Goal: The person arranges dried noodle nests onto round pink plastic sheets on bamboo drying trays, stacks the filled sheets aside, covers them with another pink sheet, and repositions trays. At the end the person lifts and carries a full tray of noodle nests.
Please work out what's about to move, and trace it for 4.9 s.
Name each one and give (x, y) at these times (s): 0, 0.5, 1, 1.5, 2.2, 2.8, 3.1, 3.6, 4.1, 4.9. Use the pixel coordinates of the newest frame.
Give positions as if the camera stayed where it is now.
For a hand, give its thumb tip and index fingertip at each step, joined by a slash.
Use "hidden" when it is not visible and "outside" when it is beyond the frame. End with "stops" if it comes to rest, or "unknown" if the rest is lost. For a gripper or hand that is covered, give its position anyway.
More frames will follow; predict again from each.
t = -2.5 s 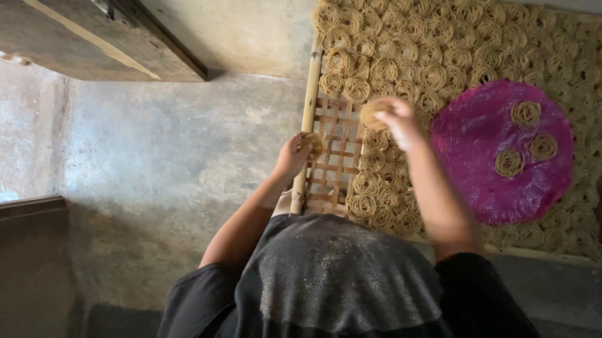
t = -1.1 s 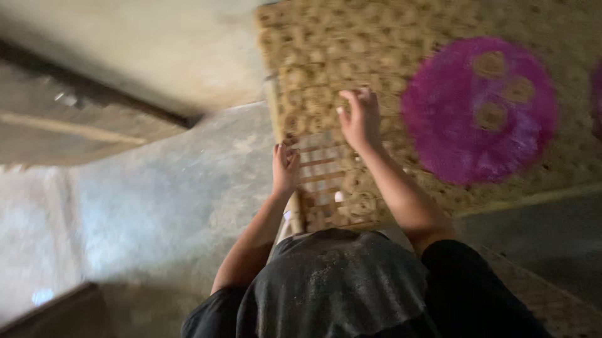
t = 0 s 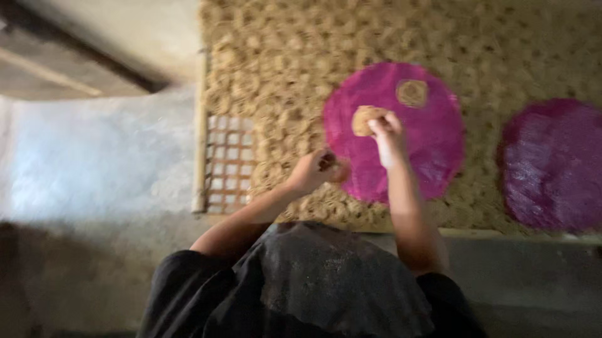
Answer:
round pink plastic sheet: (393, 131) (393, 131) (393, 131) (393, 131) (393, 131) (393, 131) (393, 131) (338, 112) (509, 110) (543, 167)
noodle nest: (411, 92) (411, 92) (411, 92) (411, 92) (431, 78) (203, 124) (207, 117) hidden hidden hidden
noodle nest: (368, 120) (240, 127) hidden hidden hidden hidden hidden hidden hidden hidden
noodle nest: (337, 170) (209, 174) (201, 146) (221, 121) hidden hidden hidden hidden hidden hidden
left hand: (336, 170)/(332, 161) (222, 175)/(218, 170) (224, 161)/(207, 141) (198, 169)/(190, 155) (218, 165)/(211, 153) (187, 173)/(178, 163) (172, 181)/(164, 171) (199, 162)/(196, 150) (339, 165)/(343, 158) (452, 171)/(453, 161)
right hand: (372, 122)/(372, 114) (254, 120)/(254, 116) (235, 139)/(230, 141) (242, 118)/(241, 103) (425, 71)/(434, 71) (209, 113)/(204, 106) (217, 107)/(212, 99) (336, 134)/(342, 112) (591, 145)/(601, 143) outside

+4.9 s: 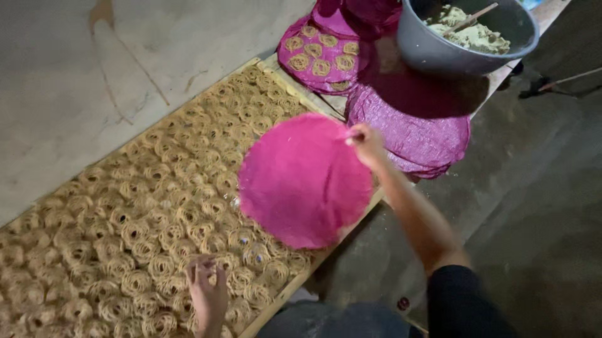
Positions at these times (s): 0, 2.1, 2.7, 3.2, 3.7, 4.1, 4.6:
round pink plastic sheet: (320, 54) hidden outside outside stops
noodle nest: hidden hidden hidden outside outside outside (54, 334)
left hand: (220, 264)/(214, 257) (274, 284)/(256, 281) outside outside outside outside outside

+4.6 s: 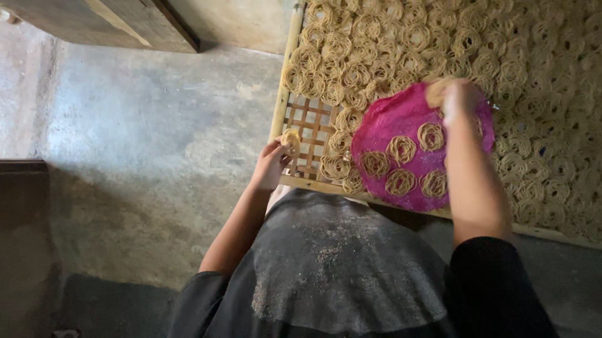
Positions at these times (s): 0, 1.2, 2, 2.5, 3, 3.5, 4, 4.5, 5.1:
noodle nest: (440, 93) (330, 113) (330, 113) (330, 113) hidden hidden hidden hidden hidden
noodle nest: (290, 143) (315, 145) (323, 135) (323, 135) hidden hidden hidden hidden hidden
noodle nest: (402, 149) (402, 149) (396, 148) (357, 139) (314, 149) (317, 152) (317, 152) (317, 152) hidden
noodle nest: (374, 163) (374, 163) (369, 167) (339, 191) (294, 184) (303, 170) (306, 171) stops
noodle nest: (431, 136) (431, 136) (431, 136) (431, 136) (431, 136) (431, 136) (425, 136) (456, 116) (305, 110)
noodle nest: (400, 181) (400, 181) (400, 181) (400, 181) (400, 181) (400, 181) (400, 181) (349, 172) (284, 161)
left hand: (285, 144)/(289, 138) (294, 149)/(296, 134) (365, 164)/(371, 148) (342, 192)/(336, 184) (292, 190)/(287, 186) (304, 187)/(291, 172) (342, 180)/(346, 167) (404, 191)/(410, 179) (284, 162)/(278, 158)
right hand: (419, 85)/(418, 96) (323, 141)/(319, 135) (397, 157)/(396, 147) (363, 137)/(356, 131) (316, 150)/(312, 136) (311, 170)/(307, 159) (402, 144)/(414, 130) (476, 102)/(471, 97) (311, 108)/(309, 97)

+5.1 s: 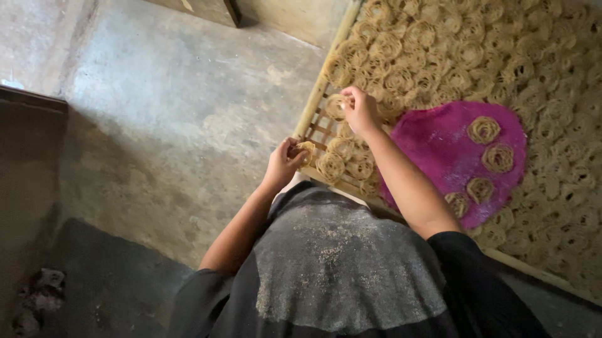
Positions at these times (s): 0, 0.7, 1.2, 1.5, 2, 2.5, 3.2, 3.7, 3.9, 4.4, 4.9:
noodle nest: (306, 152) (321, 101) hidden hidden hidden hidden hidden hidden hidden hidden hidden
noodle nest: (483, 130) (483, 130) (487, 132) (480, 131) (484, 130) (584, 158) (346, 130) (331, 124) hidden hidden hidden
noodle nest: (498, 158) (498, 158) (498, 158) (498, 158) (499, 160) (500, 161) (309, 145) (292, 129) (313, 111) hidden hidden
left hand: (306, 152)/(301, 147) (305, 122)/(298, 102) (336, 138)/(339, 125) (423, 185)/(434, 175) (457, 176)/(465, 163) (481, 160)/(485, 143) (312, 147)/(311, 146) (299, 131)/(299, 125) (308, 131)/(306, 119) (295, 142)/(297, 134) (431, 204)/(439, 191)
right hand: (344, 105)/(344, 94) (330, 97)/(329, 91) (447, 121)/(462, 113) (470, 135)/(475, 132) (479, 130)/(479, 126) (597, 162)/(593, 155) (352, 129)/(351, 124) (331, 119)/(331, 115) (324, 115)/(319, 116) (330, 123)/(336, 107) (462, 186)/(476, 190)

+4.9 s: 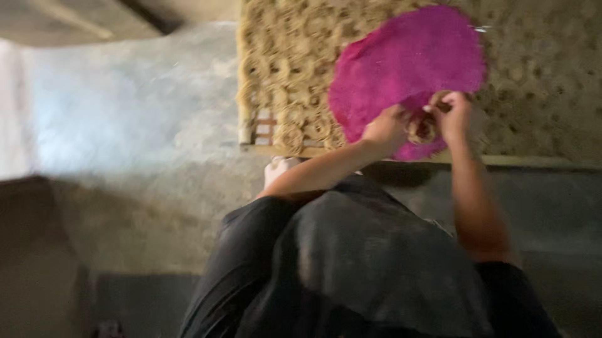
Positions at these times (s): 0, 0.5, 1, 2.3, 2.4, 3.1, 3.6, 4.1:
round pink plastic sheet: (406, 80) (406, 80) (406, 80) (406, 80) (406, 80) (406, 80) (380, 105) outside
noodle nest: (440, 101) (492, 74) (332, 87) hidden hidden hidden hidden hidden
noodle nest: (421, 130) (428, 128) (307, 134) (262, 137) (261, 139) hidden hidden hidden
left hand: (403, 132)/(407, 116) (421, 125)/(425, 110) (300, 132)/(302, 130) (238, 150)/(233, 140) (239, 150)/(235, 140) (256, 133)/(254, 128) (233, 127)/(233, 118) (315, 114)/(314, 104)
right hand: (430, 101)/(444, 99) (484, 66)/(490, 57) (340, 83)/(338, 77) (273, 142)/(262, 123) (272, 143)/(261, 119) (269, 109)/(269, 106) (409, 43)/(407, 33) outside

